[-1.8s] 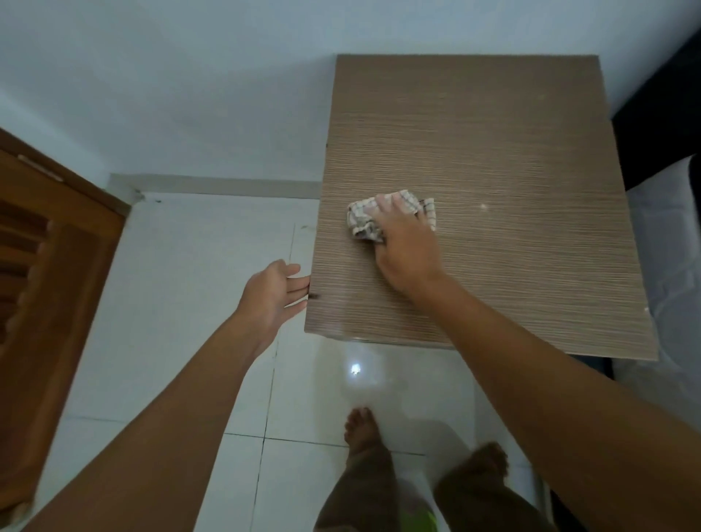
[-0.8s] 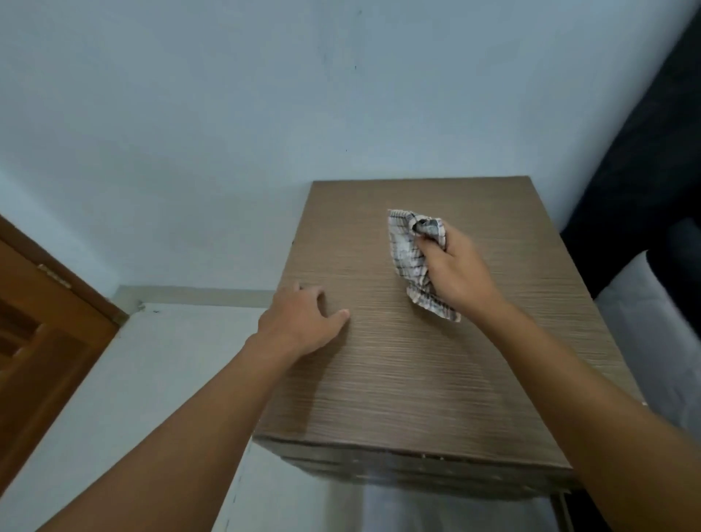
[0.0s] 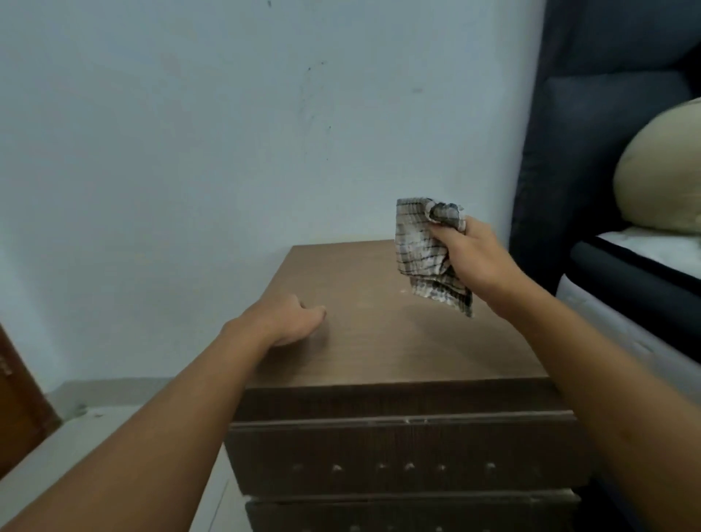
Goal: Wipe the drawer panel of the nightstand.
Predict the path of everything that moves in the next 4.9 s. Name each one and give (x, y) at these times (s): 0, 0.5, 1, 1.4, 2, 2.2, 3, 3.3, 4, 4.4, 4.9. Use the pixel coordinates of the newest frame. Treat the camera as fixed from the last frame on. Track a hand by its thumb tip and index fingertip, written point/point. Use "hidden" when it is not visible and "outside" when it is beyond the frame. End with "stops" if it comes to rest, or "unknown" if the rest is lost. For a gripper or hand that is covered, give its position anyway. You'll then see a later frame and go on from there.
checkered rag: (429, 252) (549, 394) (632, 471) (628, 413) (494, 437) (427, 439) (191, 477) (275, 440) (237, 460) (313, 507) (539, 527)
tall wood-grain drawer: (407, 457) (407, 457) (400, 457) (410, 462) (398, 482) (401, 483) (401, 483) (401, 483) (402, 475) (410, 470) (398, 463)
left hand: (324, 305)/(301, 310) (253, 416)/(205, 389) (238, 418)/(228, 425) (236, 421)/(225, 429) (207, 434)/(226, 433) (195, 426)/(223, 452) (148, 418)/(206, 433) (158, 427)/(206, 439) (216, 473)/(232, 465) (236, 452)/(237, 443) (236, 449)/(234, 440)
right hand: (432, 221)/(420, 233) (574, 372)/(558, 353) (644, 443)/(632, 425) (642, 443)/(621, 412) (496, 455)/(478, 442) (424, 450)/(410, 443) (205, 498)/(171, 456) (290, 468)/(268, 422) (248, 488)/(211, 449) (320, 501)/(303, 458) outside/(561, 492)

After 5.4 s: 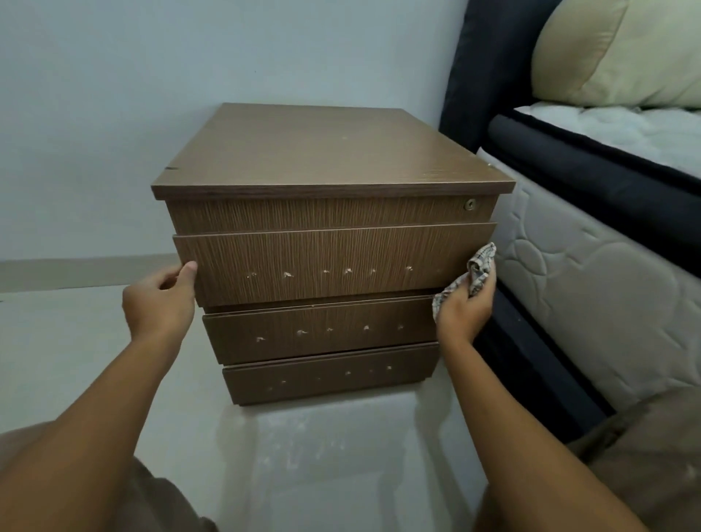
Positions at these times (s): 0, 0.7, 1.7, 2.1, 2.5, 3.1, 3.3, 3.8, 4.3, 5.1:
checkered rag: (469, 280) (358, 281) (227, 302) (208, 338) (258, 351) (441, 307) (479, 297) (454, 304) (396, 308) (223, 329)
left hand: (191, 260)/(182, 262) (180, 264)/(187, 264) (148, 240)/(185, 275) (153, 246)/(185, 275) (179, 281)/(198, 280) (217, 309)/(213, 317) (217, 309)/(214, 318) (214, 315)/(211, 323) (206, 319)/(215, 324) (161, 332)/(207, 331)
right hand: (467, 281)/(493, 260) (336, 298)/(370, 265) (242, 323)/(229, 278) (227, 357)/(181, 326) (264, 339)/(255, 324) (439, 322)/(445, 296) (483, 316)/(484, 286) (465, 318)/(449, 294) (387, 318)/(374, 298) (217, 349)/(199, 325)

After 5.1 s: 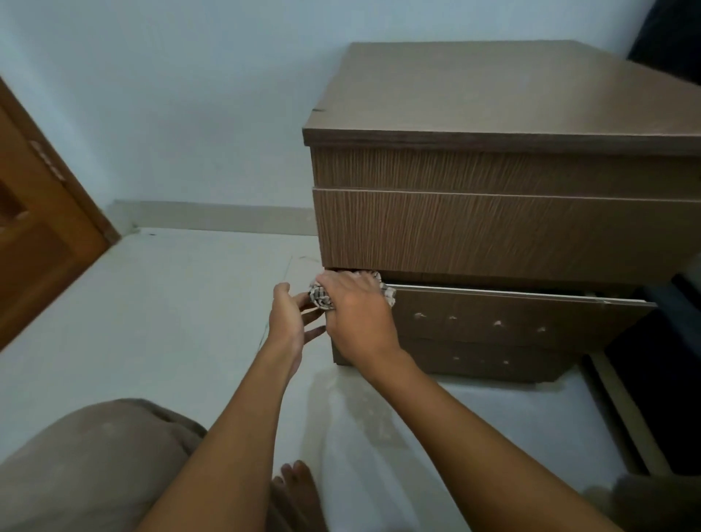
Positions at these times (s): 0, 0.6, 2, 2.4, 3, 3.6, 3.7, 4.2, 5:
checkered rag: (345, 293) (337, 298) (574, 370) (583, 338) (461, 320) (354, 326) (338, 331) (378, 357) (325, 358)
left hand: (287, 286)/(327, 291) (280, 293)/(326, 296) (332, 286)/(331, 280) (331, 296)/(334, 284) (325, 293)/(331, 282) (314, 292)/(331, 283) (311, 292)/(327, 284) (314, 292)/(327, 284) (311, 296)/(327, 287)
right hand: (339, 312)/(322, 284) (342, 326)/(307, 292) (585, 372)/(606, 357) (580, 329)/(620, 324) (435, 327)/(482, 309) (339, 351)/(358, 304) (326, 357)/(340, 308) (381, 364)/(407, 346) (328, 335)/(316, 332)

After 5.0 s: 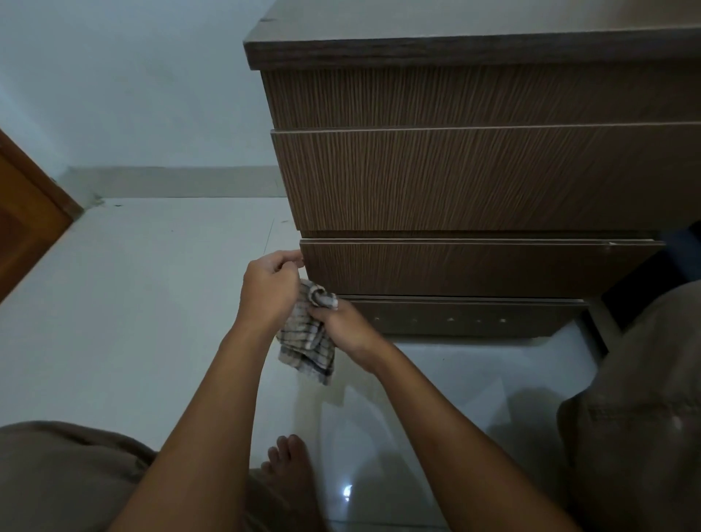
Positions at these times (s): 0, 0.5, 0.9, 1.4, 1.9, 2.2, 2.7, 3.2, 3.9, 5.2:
checkered rag: (308, 331) (426, 339) (555, 318) (576, 336) (614, 313) (580, 323) (530, 319) (431, 320) (321, 317) (415, 367)
wood-grain drawer: (449, 318) (449, 318) (450, 319) (452, 317) (456, 329) (459, 330) (448, 327) stops
left hand: (286, 265)/(305, 253) (327, 306)/(313, 301) (328, 292)/(321, 298) (330, 297)/(321, 296) (331, 299)/(316, 303) (329, 303)/(315, 307) (316, 309)/(314, 311) (294, 314)/(317, 311) (275, 317)/(319, 315) (319, 306)/(319, 307)
right hand: (310, 306)/(296, 303) (428, 334)/(425, 317) (560, 345)/(565, 304) (588, 331)/(584, 312) (615, 330)/(623, 302) (563, 336)/(565, 302) (523, 333)/(517, 304) (423, 337)/(418, 304) (333, 333)/(319, 296) (413, 344)/(417, 339)

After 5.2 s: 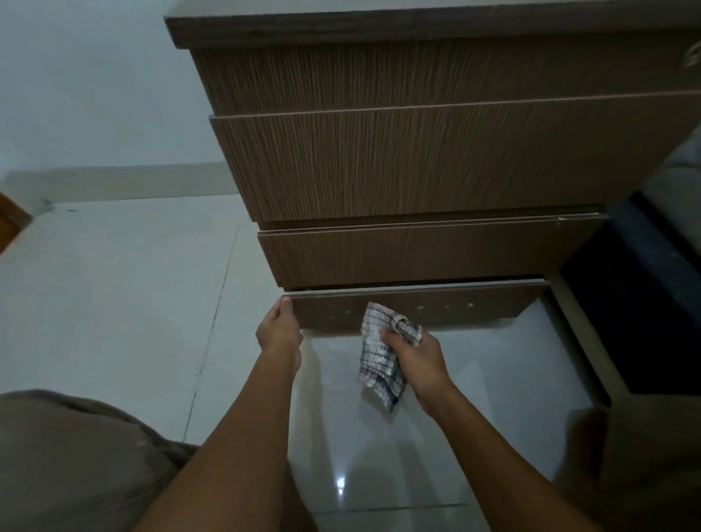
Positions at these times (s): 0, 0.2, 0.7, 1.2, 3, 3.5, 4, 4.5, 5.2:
checkered rag: (384, 353) (415, 361) (487, 345) (507, 334) (268, 363) (337, 330) (284, 333) (318, 320) (317, 85)
left hand: (286, 300)/(287, 302) (292, 296)/(292, 295) (290, 296)/(289, 293) (289, 297)/(293, 294) (277, 291)/(286, 300) (273, 290)/(284, 297) (265, 305)/(271, 316) (298, 296)/(298, 306) (268, 18)/(279, 57)
right hand: (381, 330)/(385, 325) (412, 338)/(413, 332) (508, 327)/(508, 324) (527, 320)/(532, 319) (274, 339)/(267, 336) (354, 332)/(351, 333) (289, 326)/(278, 320) (328, 307)/(311, 299) (348, 19)/outside

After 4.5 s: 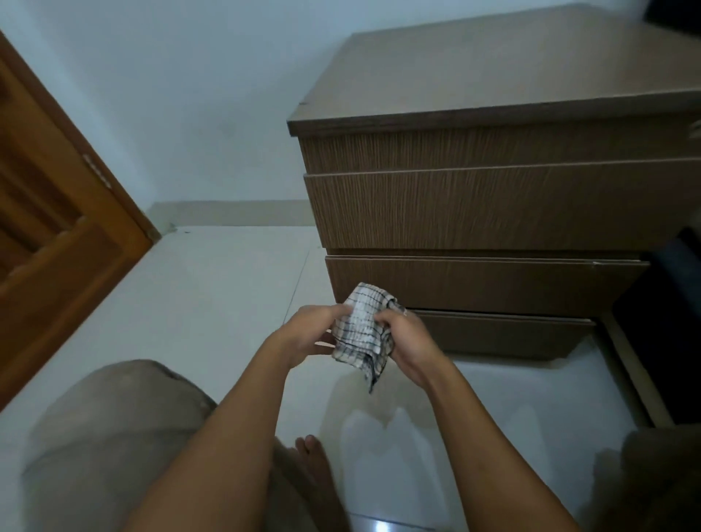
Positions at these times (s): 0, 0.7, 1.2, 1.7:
checkered rag: (366, 331) (374, 165) (345, 83) (340, 91)
left hand: (351, 309)/(351, 319) (348, 132)/(353, 149) (318, 53)/(309, 75) (317, 89)/(315, 86)
right hand: (375, 321)/(361, 313) (394, 130)/(380, 116) (357, 26)/(358, 15) (344, 102)/(352, 82)

